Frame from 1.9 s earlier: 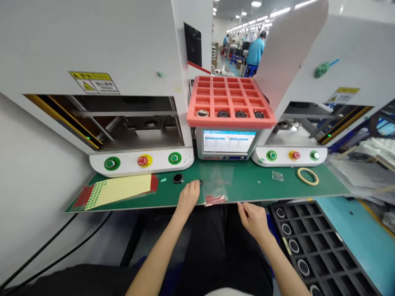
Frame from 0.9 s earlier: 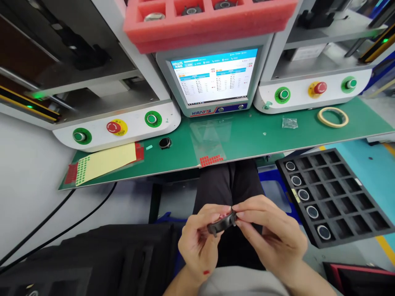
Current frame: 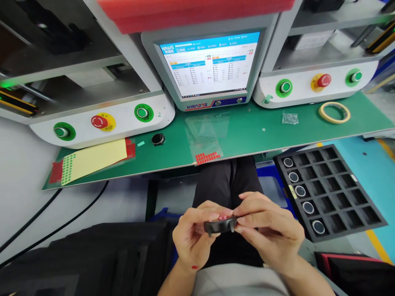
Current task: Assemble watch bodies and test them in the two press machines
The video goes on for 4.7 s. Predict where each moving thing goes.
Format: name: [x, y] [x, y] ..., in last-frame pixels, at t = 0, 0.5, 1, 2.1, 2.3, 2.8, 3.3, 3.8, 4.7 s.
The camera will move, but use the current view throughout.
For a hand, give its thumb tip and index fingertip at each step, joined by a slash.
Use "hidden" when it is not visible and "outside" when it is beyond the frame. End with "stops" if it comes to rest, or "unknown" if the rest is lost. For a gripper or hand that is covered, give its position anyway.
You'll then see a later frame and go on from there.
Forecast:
black watch body: [220, 225] [194, 182] [209, 180] [341, 218] [350, 202] [262, 192] [213, 183] [126, 148] [130, 139]
small red sticker: [194, 266] [191, 242] [206, 238] [215, 204] [213, 206] [204, 215] [194, 218] [147, 175] hidden
small red sticker: hidden hidden hidden [219, 202] [217, 203] [209, 212] [199, 214] [147, 171] hidden
left hand: [218, 231]/[218, 220] [196, 190]/[191, 185] [215, 186]/[212, 177] [235, 176]/[230, 183] [233, 179]/[229, 185] [224, 184]/[225, 189] [221, 188]/[225, 182] [136, 153]/[133, 152] [143, 142]/[146, 143]
right hand: [237, 227]/[237, 229] [226, 232]/[228, 234] [216, 223]/[227, 211] [349, 211]/[349, 211] [351, 202]/[353, 200] [268, 209]/[261, 213] [224, 190]/[225, 180] [226, 183]/[225, 181] [237, 185]/[236, 186]

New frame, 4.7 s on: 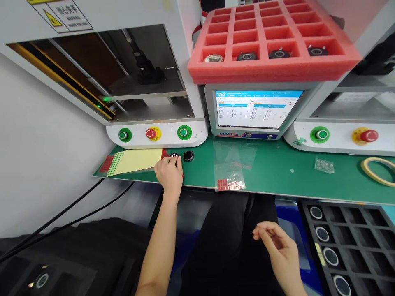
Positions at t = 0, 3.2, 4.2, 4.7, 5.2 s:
rose-gold watch body: hidden outside outside outside [215, 289]
left hand: [178, 157]/[179, 157] outside outside/[195, 273] outside/[189, 271] outside/[219, 261]
right hand: [259, 227]/[257, 228] [232, 285]/[232, 290] [238, 277]/[232, 239] [238, 282]/[242, 287] outside

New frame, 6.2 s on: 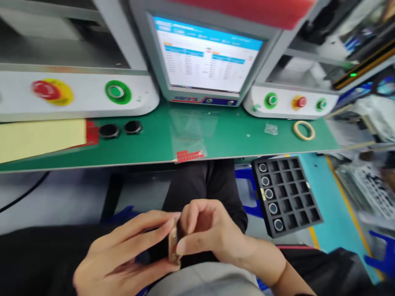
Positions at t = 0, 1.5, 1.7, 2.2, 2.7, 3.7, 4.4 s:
rose-gold watch body: [175, 241] [193, 232] [198, 230] [206, 225] [200, 226] [208, 235] [224, 148]
small red sticker: hidden outside outside outside outside [144, 277] [162, 220]
left hand: [174, 256]/[172, 226] [199, 233]/[205, 225] [200, 236]/[207, 221] [205, 228]/[213, 208] [200, 224]/[213, 224] [196, 212]/[211, 242] [185, 174]/[195, 197]
right hand: [176, 266]/[196, 236] [201, 229]/[191, 216] [201, 229]/[191, 215] [209, 215]/[197, 208] [209, 237]/[205, 206] [202, 269]/[214, 217] [217, 148]/[221, 141]

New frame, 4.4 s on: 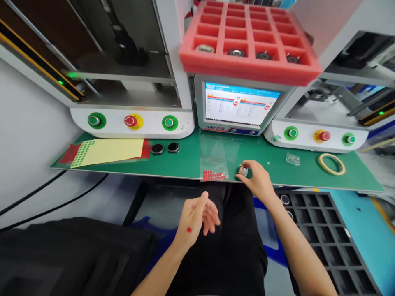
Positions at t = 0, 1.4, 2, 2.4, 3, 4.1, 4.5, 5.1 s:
small red sticker: [189, 229] [209, 243] [282, 185] [279, 184] hidden [279, 184] stops
small red sticker: hidden hidden hidden hidden hidden hidden [211, 176] [207, 195]
left hand: [211, 190]/[216, 214] [205, 194]/[205, 226] unknown
right hand: [238, 171]/[242, 165] [215, 244]/[208, 248] [284, 182]/[279, 184] [283, 183]/[278, 185] [214, 172]/[212, 174] [213, 172]/[213, 174] [214, 170]/[211, 165] [210, 197]/[208, 198]

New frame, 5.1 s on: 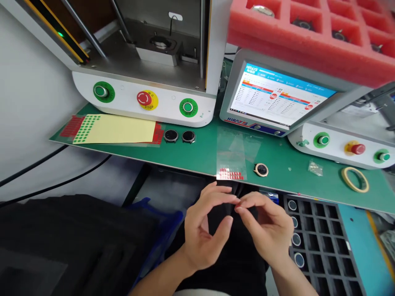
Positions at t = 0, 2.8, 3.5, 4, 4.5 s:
rose-gold watch body: hidden outside outside outside [258, 290]
small red sticker: [237, 205] hidden [265, 242] [264, 240] hidden
left hand: [229, 215]/[234, 201] outside outside outside/[263, 294] outside/[264, 269]

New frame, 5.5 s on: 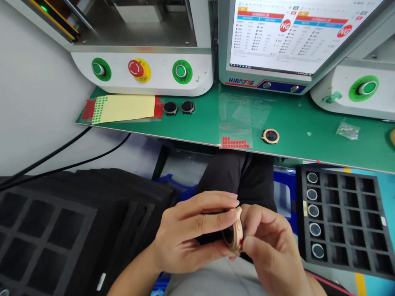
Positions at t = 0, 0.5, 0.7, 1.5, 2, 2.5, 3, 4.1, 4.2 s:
rose-gold watch body: [233, 231] [220, 190] [220, 191] [222, 203] [228, 213] [246, 216] [257, 220] [244, 222] [241, 217]
small red sticker: hidden [215, 181] [220, 181] [228, 197] [234, 209] hidden hidden hidden hidden
left hand: [236, 255]/[244, 218] [213, 196]/[227, 174] [215, 180]/[232, 187] [223, 197]/[231, 207] [232, 210]/[244, 208] [248, 223]/[261, 209] [258, 223]/[271, 204] [244, 195]/[248, 236] [243, 188]/[246, 222]
right hand: [242, 248]/[249, 249] [265, 211]/[259, 200] [273, 202]/[268, 200] [258, 207]/[260, 209] [239, 212]/[235, 194] [253, 213]/[246, 202] [265, 210]/[254, 203] [233, 247]/[269, 213] [233, 239]/[264, 205]

